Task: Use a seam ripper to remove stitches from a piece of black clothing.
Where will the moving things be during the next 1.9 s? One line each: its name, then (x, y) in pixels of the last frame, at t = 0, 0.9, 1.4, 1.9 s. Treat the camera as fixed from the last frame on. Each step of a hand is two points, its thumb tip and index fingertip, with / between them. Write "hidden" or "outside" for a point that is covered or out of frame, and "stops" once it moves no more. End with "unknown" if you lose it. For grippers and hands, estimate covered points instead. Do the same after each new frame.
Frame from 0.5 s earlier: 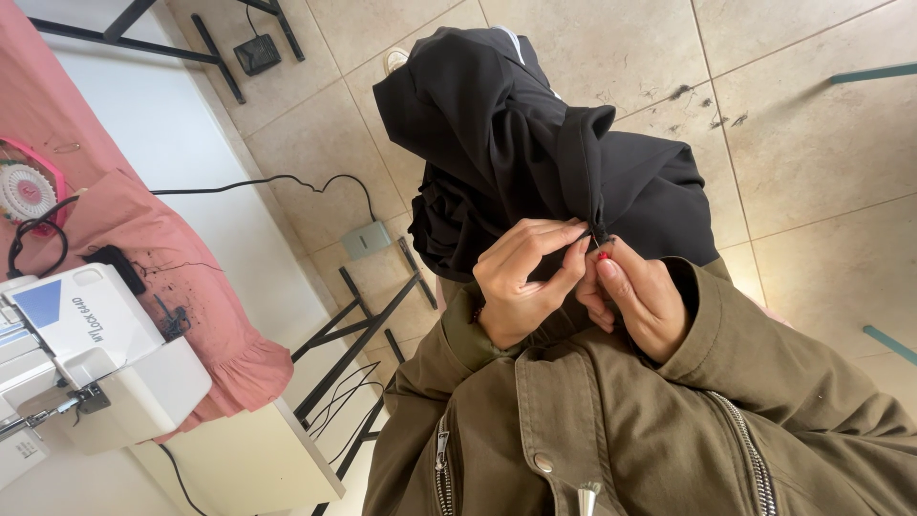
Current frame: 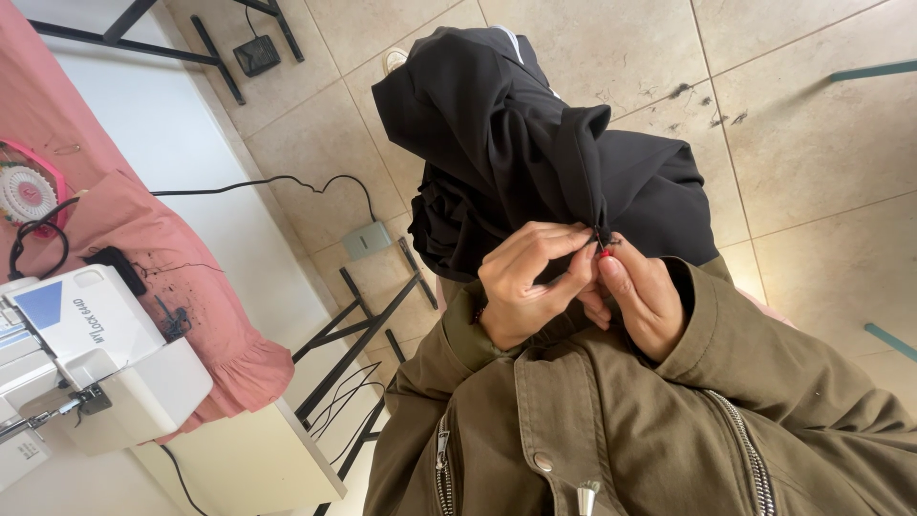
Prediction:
red seam ripper: (605, 254) (642, 217) (633, 230) (618, 230)
left hand: (591, 242)/(582, 231) (589, 244)/(586, 234) (573, 240)/(564, 226) (562, 214)/(564, 204)
right hand: (605, 258)/(584, 277) (608, 244)/(615, 217) (615, 232)/(621, 225) (593, 237)/(599, 225)

